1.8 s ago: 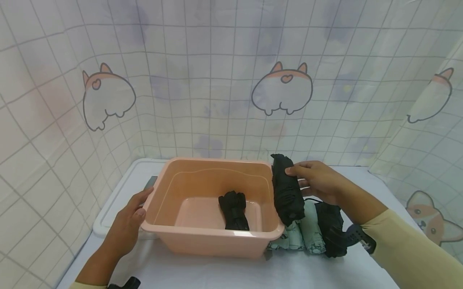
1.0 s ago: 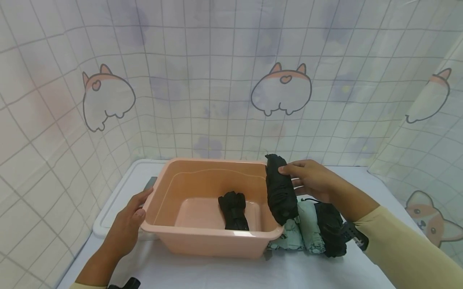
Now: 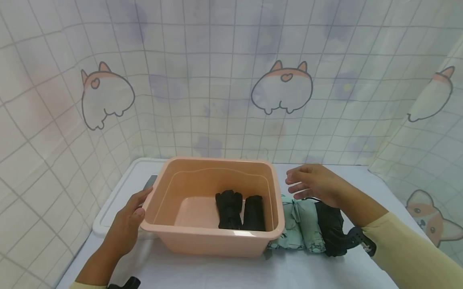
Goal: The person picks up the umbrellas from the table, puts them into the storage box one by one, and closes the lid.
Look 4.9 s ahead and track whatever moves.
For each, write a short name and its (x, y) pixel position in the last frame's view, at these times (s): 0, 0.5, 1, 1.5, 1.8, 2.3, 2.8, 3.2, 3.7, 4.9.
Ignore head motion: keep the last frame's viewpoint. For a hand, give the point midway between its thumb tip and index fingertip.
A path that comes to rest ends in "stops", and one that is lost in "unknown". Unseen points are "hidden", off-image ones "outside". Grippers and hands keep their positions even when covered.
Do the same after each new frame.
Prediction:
right hand: (283, 174) (293, 180) (305, 183) (317, 190) (322, 193) (331, 200) (334, 206) (335, 213) (335, 219) (331, 217)

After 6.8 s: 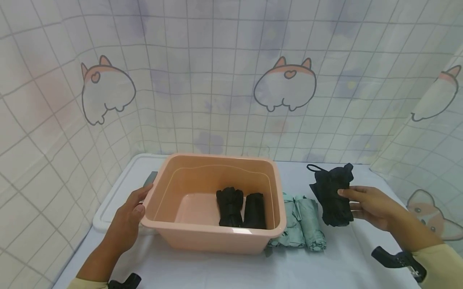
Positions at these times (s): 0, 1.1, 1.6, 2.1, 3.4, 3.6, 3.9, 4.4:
black umbrella with loop strap: (333, 196) (326, 183) (321, 179) (316, 174) (297, 171) (293, 171) (285, 172) (275, 173)
right hand: (336, 189) (329, 176) (324, 171) (320, 166) (301, 163) (297, 163) (290, 165) (282, 165)

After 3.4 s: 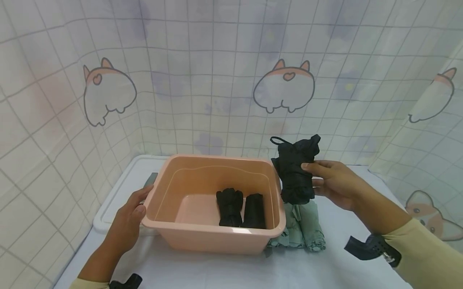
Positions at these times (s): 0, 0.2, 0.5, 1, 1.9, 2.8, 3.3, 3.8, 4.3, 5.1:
black umbrella with loop strap: (296, 171) (292, 171) (284, 172) (275, 174) (259, 175) (244, 178) (192, 211) stops
right hand: (300, 163) (296, 163) (290, 165) (281, 166) (263, 168) (254, 170) (259, 173) (274, 173) (287, 176) (300, 194)

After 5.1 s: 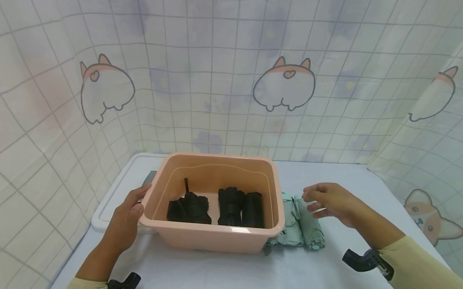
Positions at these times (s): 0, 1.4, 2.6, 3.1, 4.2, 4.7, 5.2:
mint green crumpled umbrella: (310, 223) (310, 223) (311, 221) (314, 219) (318, 194) (314, 186) (310, 178)
right hand: (299, 193) (311, 209) (308, 213) (314, 212) (317, 188) unknown

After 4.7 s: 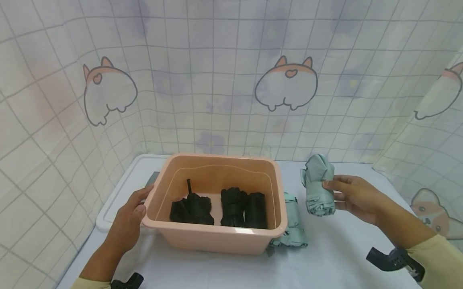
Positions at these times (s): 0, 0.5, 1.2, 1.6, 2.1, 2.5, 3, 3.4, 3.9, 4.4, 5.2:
mint green crumpled umbrella: (316, 187) (312, 178) (302, 172) (291, 171) (279, 171) (270, 173) (259, 177) (253, 178) (247, 180) (227, 194) (212, 203)

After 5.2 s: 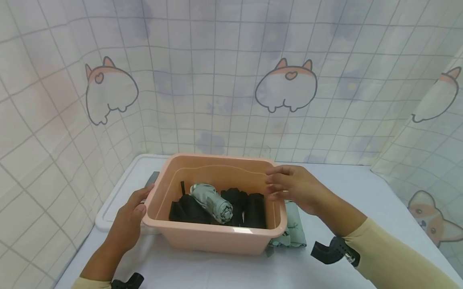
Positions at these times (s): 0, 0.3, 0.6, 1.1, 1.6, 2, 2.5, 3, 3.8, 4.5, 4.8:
mint green rolled umbrella: (293, 223) (293, 223) (293, 223) (293, 223) (293, 223) (293, 223) (293, 223) (294, 222) (294, 223) (303, 214) (308, 209)
right hand: (264, 175) (277, 175) (289, 179) (298, 193) (300, 206) (299, 211) (292, 215) (291, 216) (291, 218) (302, 208) (306, 204)

